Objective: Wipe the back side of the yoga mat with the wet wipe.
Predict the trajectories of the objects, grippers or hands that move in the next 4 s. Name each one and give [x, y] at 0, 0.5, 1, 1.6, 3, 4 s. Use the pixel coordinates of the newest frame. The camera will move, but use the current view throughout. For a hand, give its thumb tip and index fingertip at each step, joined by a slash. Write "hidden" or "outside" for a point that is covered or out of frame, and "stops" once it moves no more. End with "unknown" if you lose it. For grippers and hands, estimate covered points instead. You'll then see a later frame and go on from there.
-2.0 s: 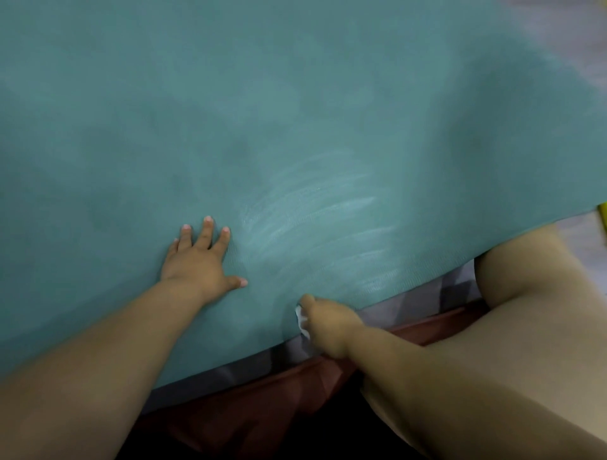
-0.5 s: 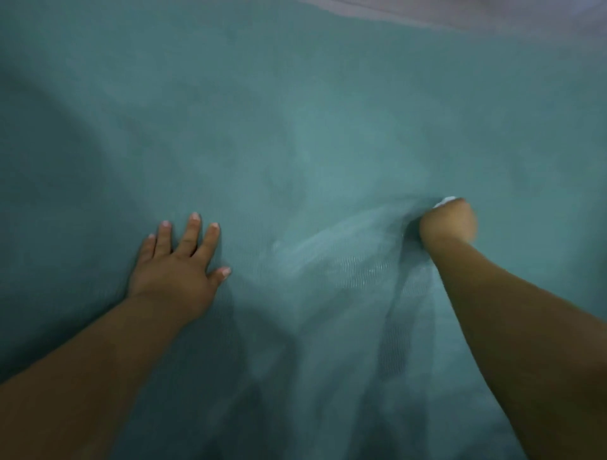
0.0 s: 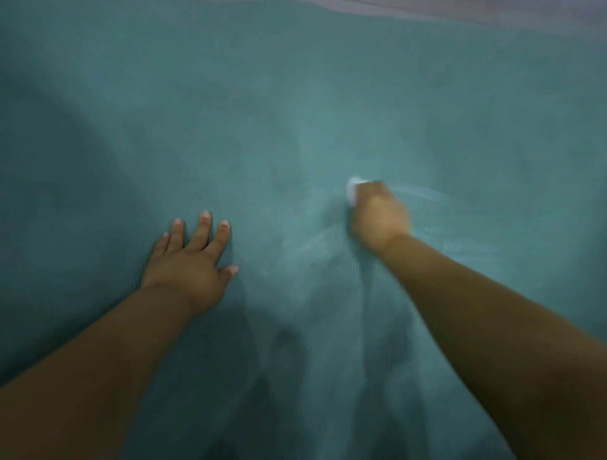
green yoga mat: [247, 223] [247, 223] [247, 223] [247, 223] [247, 223] [286, 236]
white wet wipe: [355, 190] [278, 271] [252, 331] [256, 385] [400, 433] hidden
left hand: [237, 260]/[225, 216] [233, 262]/[226, 214] [241, 296]/[228, 222] [232, 388]/[233, 304] [239, 412]/[250, 347] [262, 448]/[266, 422]
right hand: [355, 203]/[347, 186] [284, 291]/[272, 275] [259, 359]/[254, 330] [266, 434]/[257, 393] [404, 441]/[406, 428] outside/[396, 422]

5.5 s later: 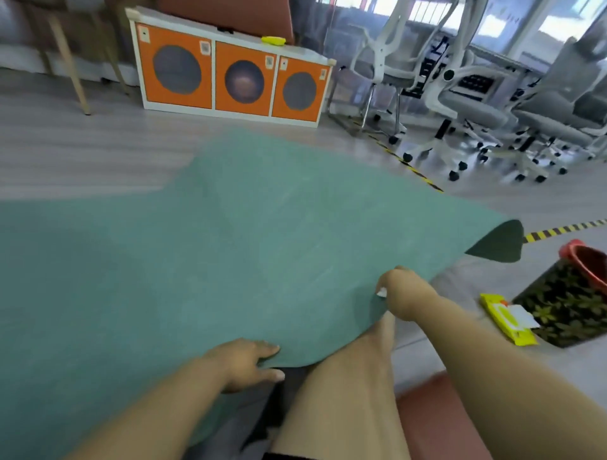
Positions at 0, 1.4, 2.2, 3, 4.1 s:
green yoga mat: [228, 261] [171, 305] stops
white wet wipe: [382, 293] [222, 261] [128, 315] [211, 305] [183, 351]
left hand: [290, 377]/[282, 340] [141, 358]/[115, 306] [130, 361]/[110, 306] [114, 373]/[96, 316] [111, 374]/[99, 336]
right hand: [389, 293]/[377, 288] [220, 261]/[224, 261] [133, 323]/[130, 322] [208, 311]/[208, 315] [177, 356]/[181, 355]

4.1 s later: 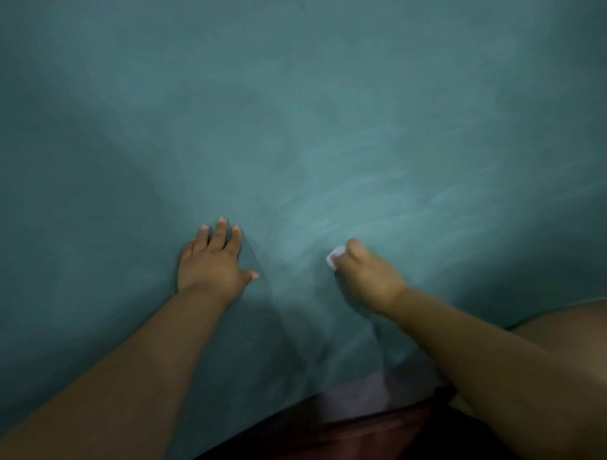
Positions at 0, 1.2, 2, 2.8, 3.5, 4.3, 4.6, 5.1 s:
green yoga mat: [299, 180] [299, 180] [299, 180] [299, 180] [331, 176] [337, 145] [323, 139] [487, 58]
white wet wipe: [336, 256] [347, 249] [379, 293] [341, 367] [392, 361] [530, 264] outside hidden
left hand: [259, 267]/[237, 219] [273, 311]/[253, 253] [273, 312]/[254, 256] [287, 354]/[281, 295] [296, 369]/[292, 354] [303, 374]/[312, 325] [269, 385]/[355, 313] [539, 287]/outside
right hand: [332, 263]/[331, 258] [342, 258]/[341, 254] [382, 311]/[376, 291] [353, 378]/[345, 367] [397, 360]/[392, 338] [569, 278]/[527, 251] outside unknown

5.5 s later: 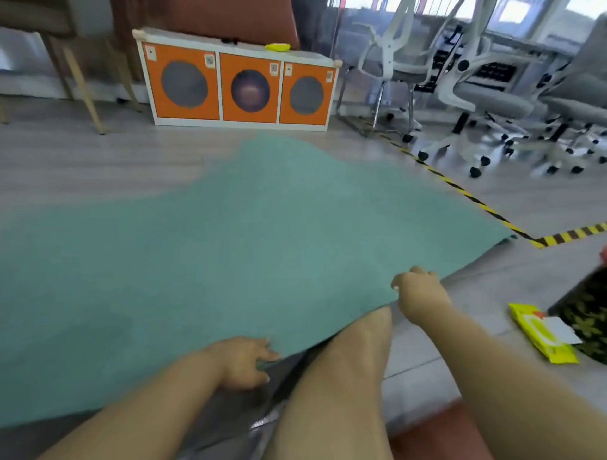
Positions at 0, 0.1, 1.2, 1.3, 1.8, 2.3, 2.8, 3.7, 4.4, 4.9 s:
green yoga mat: [266, 251] [257, 257] [258, 278] stops
white wet wipe: hidden hidden [264, 261] [266, 251] [197, 271] [193, 288] [186, 304] [265, 282] [196, 360] [209, 355]
left hand: [269, 372]/[281, 347] [247, 379]/[256, 358] [180, 302]/[178, 282] [179, 299]/[174, 277] [179, 303]/[168, 281] [179, 314]/[165, 287] [179, 328]/[163, 296] [175, 348]/[162, 315] [173, 348]/[162, 316] [165, 390]/[155, 349]
right hand: [409, 289]/[392, 279] [382, 291]/[367, 282] [261, 258]/[265, 261] [263, 248]/[268, 250] [209, 274]/[199, 273] [209, 295]/[198, 293] [195, 310]/[189, 309] [265, 290]/[267, 281] [204, 366]/[200, 355] [216, 366]/[216, 356]

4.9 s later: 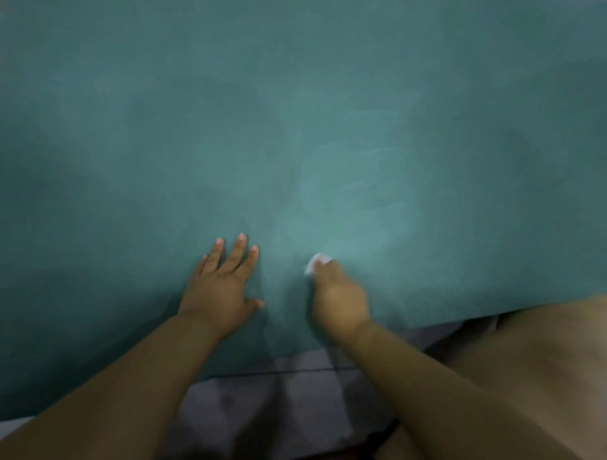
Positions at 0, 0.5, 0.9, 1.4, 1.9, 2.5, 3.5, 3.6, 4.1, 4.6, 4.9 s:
white wet wipe: [317, 263] [358, 273] [409, 287] [360, 291] [250, 342] [251, 273] [212, 252] [258, 207] [225, 216] [200, 180] [320, 111]
left hand: [267, 294]/[254, 238] [265, 295]/[254, 237] [240, 334]/[238, 271] [189, 348]/[183, 287] [184, 337]/[177, 281] [185, 281]/[185, 242] [182, 217]/[178, 181] [177, 213]/[174, 177] [177, 210]/[172, 172] [167, 190]/[150, 155] [165, 190]/[150, 153]
right hand: [327, 283]/[322, 263] [364, 291]/[362, 270] [410, 310]/[411, 292] [370, 314]/[362, 286] [259, 344]/[247, 332] [251, 282]/[239, 273] [225, 264]/[216, 255] [262, 212]/[250, 201] [235, 220]/[221, 216] [215, 187]/[194, 175] [318, 120]/[320, 114]

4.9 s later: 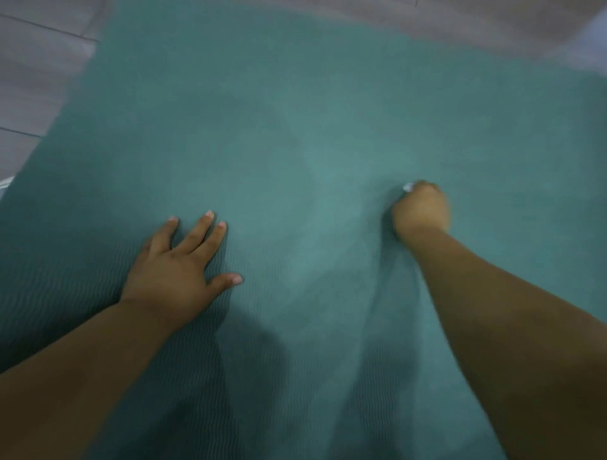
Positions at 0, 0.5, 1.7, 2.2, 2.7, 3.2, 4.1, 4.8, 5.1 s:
green yoga mat: [375, 218] [375, 218] [375, 218] [375, 218] [375, 218] [375, 218] [475, 207] outside outside
white wet wipe: [409, 188] [364, 193] [377, 348] [380, 405] outside outside [481, 455] hidden hidden
left hand: [242, 272]/[223, 215] [218, 308]/[195, 225] [197, 391]/[198, 309] outside/[190, 391] outside/[192, 385] outside/[214, 411] outside unknown
right hand: [406, 197]/[406, 190] [370, 211]/[359, 194] [379, 376]/[372, 345] [385, 436]/[375, 391] outside outside outside/[469, 437] unknown

